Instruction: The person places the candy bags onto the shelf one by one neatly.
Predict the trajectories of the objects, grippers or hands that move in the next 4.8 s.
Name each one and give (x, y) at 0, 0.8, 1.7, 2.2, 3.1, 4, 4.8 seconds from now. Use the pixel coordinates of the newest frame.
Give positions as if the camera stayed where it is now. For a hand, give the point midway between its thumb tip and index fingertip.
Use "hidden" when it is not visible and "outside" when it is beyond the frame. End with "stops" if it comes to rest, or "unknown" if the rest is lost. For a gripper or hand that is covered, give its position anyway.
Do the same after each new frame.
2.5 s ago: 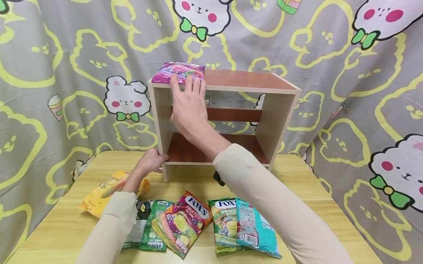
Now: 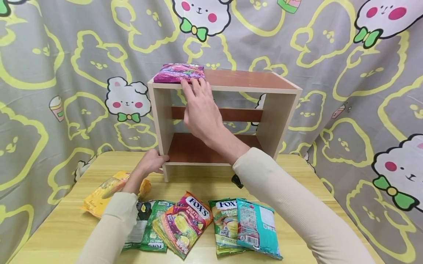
teal Fox's candy bag: (258, 228) (258, 228) (258, 228) (258, 228) (258, 227) (259, 221) (257, 208)
right hand: (184, 91) (190, 127) (213, 162) (232, 180) (254, 207) (257, 206) (253, 194)

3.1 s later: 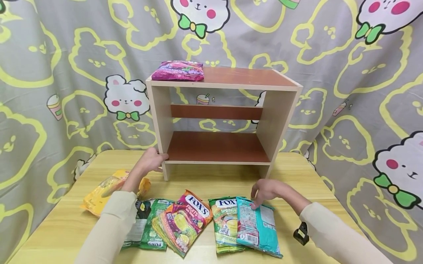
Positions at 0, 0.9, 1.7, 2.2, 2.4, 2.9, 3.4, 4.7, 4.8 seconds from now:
teal Fox's candy bag: (258, 226) (259, 220) (257, 207) (256, 207) (257, 207) (257, 210) (257, 209) (262, 195) (263, 194)
right hand: (254, 205) (257, 204) (253, 192) (252, 190) (249, 193) (243, 208) (243, 208) (266, 189) (268, 188)

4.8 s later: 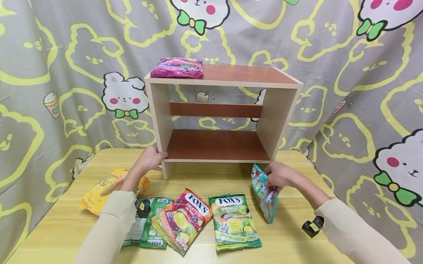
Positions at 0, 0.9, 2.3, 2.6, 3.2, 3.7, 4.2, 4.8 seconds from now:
teal Fox's candy bag: (264, 193) (279, 195) stops
right hand: (268, 187) (284, 182) (293, 193) (294, 193) (291, 196) (290, 196) (289, 196) (288, 186)

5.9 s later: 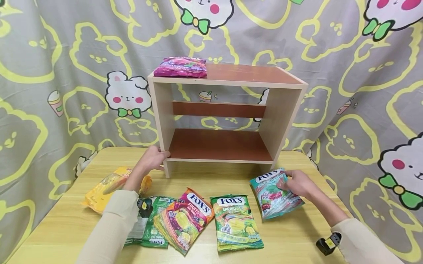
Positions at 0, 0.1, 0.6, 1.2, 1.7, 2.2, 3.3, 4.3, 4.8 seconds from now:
teal Fox's candy bag: (276, 194) (273, 194) (264, 189) (258, 182) (255, 173) (253, 158) (253, 102) (251, 78) (249, 79)
right hand: (283, 180) (280, 179) (270, 174) (262, 171) (263, 165) (257, 148) (257, 81) (267, 63) (262, 67)

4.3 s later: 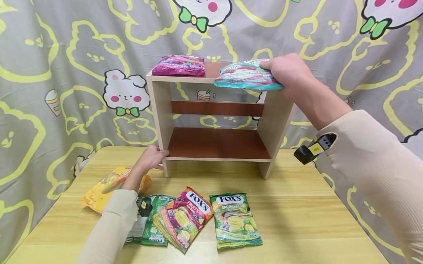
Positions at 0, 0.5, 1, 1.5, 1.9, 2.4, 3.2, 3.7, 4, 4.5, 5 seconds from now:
teal Fox's candy bag: (249, 76) (248, 77) (243, 72) (242, 70) (238, 70) (237, 70) (235, 69) (230, 68) stops
right hand: (265, 61) (261, 66) (250, 66) (258, 67) (250, 73) (251, 67) (233, 80) (228, 80) (229, 79) (230, 80) (236, 84)

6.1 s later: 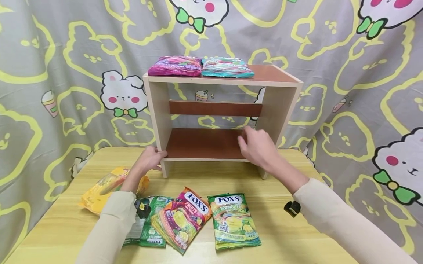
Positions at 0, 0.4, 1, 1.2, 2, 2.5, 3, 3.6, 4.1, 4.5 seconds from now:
green and yellow Fox's candy bag: (233, 221) (233, 221) (233, 221) (234, 220) (245, 205) (248, 200) (248, 201) (247, 199) (246, 195) (245, 194)
right hand: (242, 138) (241, 175) (242, 210) (241, 212) (250, 194) (253, 195) (255, 194) (254, 187) (251, 184) (248, 186)

